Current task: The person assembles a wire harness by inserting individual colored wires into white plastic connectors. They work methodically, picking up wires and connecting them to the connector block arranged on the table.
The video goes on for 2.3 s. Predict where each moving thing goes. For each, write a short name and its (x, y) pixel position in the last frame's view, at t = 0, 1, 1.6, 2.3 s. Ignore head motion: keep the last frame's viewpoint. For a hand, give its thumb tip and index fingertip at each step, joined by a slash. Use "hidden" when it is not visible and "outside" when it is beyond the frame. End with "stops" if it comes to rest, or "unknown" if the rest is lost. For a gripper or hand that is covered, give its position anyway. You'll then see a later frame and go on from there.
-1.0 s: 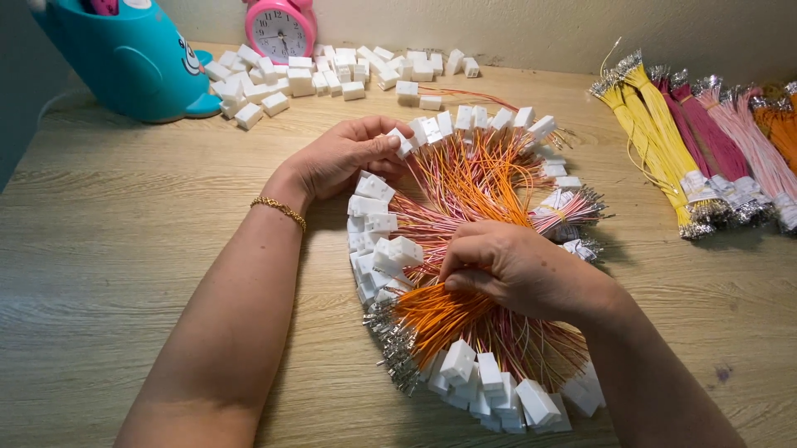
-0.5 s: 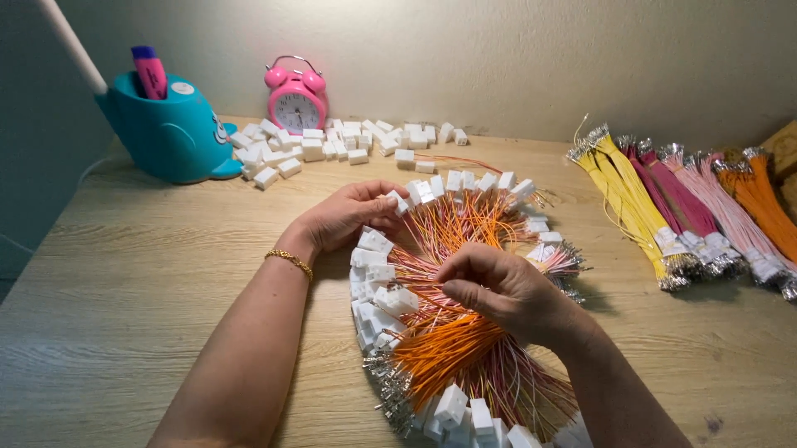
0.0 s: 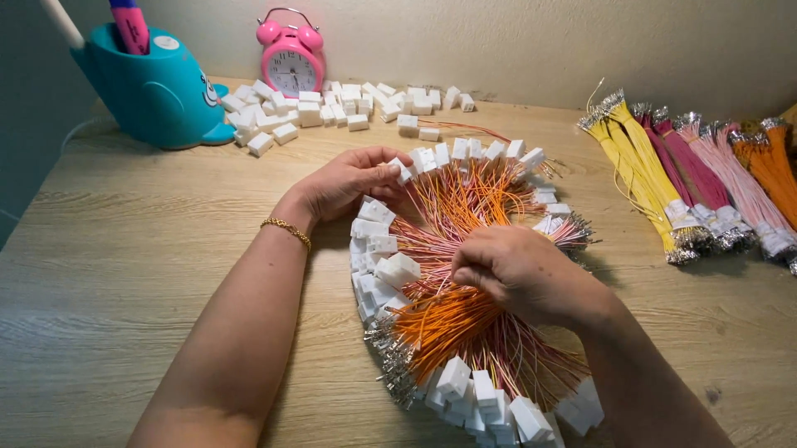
single orange wire: (447, 279) (399, 195) (413, 191) (413, 183)
right hand: (454, 272)/(457, 283) (406, 195)/(405, 200) (428, 188)/(431, 202) (425, 184)/(427, 197)

